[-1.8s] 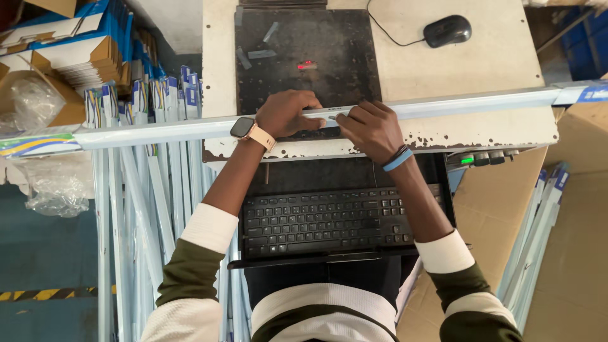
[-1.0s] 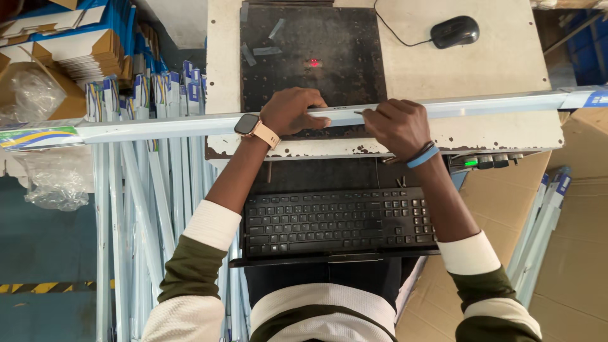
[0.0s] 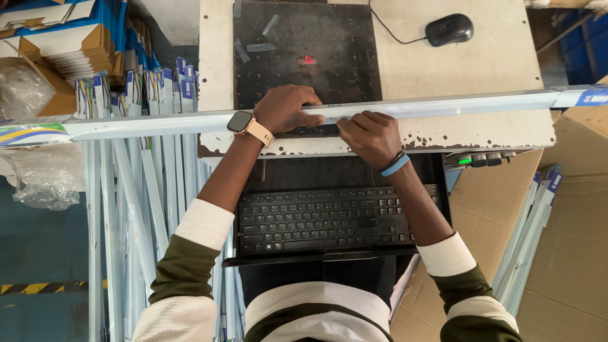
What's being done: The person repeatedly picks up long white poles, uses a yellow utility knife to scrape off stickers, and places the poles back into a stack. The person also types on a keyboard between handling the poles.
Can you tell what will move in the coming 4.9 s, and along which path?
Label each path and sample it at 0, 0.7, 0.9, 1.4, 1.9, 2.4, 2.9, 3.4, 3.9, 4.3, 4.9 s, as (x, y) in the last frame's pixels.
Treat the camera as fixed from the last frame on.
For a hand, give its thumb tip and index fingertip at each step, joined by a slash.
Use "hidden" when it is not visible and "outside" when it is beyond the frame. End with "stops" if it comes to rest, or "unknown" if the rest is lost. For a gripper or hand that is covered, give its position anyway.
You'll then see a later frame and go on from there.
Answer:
yellow utility knife: (353, 124) (352, 126) (353, 125) (380, 125) (387, 105) (381, 107) (385, 115) (362, 135) (361, 142) (370, 135) (350, 136)
small gray sticker: hidden hidden hidden hidden hidden hidden hidden (348, 121) (349, 120) (375, 107) (358, 108)
left hand: (326, 125)/(315, 111) (324, 125)/(315, 112) (322, 126)/(315, 112) (324, 127)/(314, 114) (325, 127)/(314, 111) (344, 116)/(337, 114) (344, 121)/(335, 119) (343, 120)/(335, 116) (342, 119)/(335, 115) (345, 120)/(335, 116) (339, 116)/(339, 101)
right hand: (346, 127)/(343, 122) (341, 128)/(343, 124) (342, 129)/(345, 125) (369, 123)/(372, 123) (377, 99)/(381, 100) (371, 100)/(376, 101) (374, 105)/(378, 106) (353, 127)/(356, 128) (354, 134)/(356, 137) (371, 117)/(373, 118) (345, 115)/(357, 114)

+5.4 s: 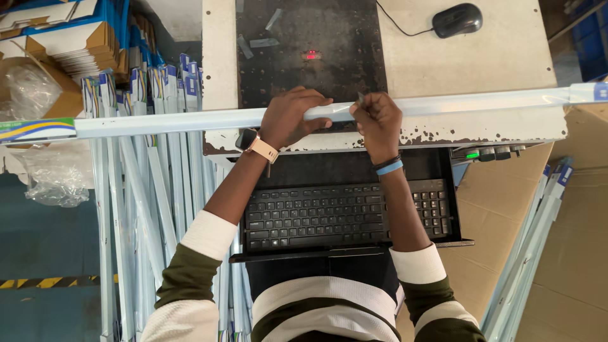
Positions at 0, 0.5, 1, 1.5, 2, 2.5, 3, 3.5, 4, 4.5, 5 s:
long white pole: (321, 113) (321, 113) (284, 64) (286, 57) (290, 54) (291, 54) (293, 53) (295, 55) (298, 55) stops
yellow utility knife: (362, 116) (403, 164) (399, 128) (414, 109) stops
small gray sticker: (360, 99) (380, 164) (366, 169) (353, 173) stops
left hand: (331, 127)/(330, 103) (330, 130)/(328, 103) (299, 77)/(298, 56) (303, 69)/(301, 45) (313, 71)/(305, 42) (316, 67)/(306, 46) stops
right hand: (355, 108)/(362, 106) (383, 158)/(386, 154) (385, 120)/(387, 117) (364, 73)/(367, 52) (336, 63)/(343, 43) (334, 62)/(341, 43) (334, 64)/(338, 38) (377, 220)/(381, 211) (373, 232)/(378, 222) (375, 231)/(384, 215) (375, 231)/(383, 215)

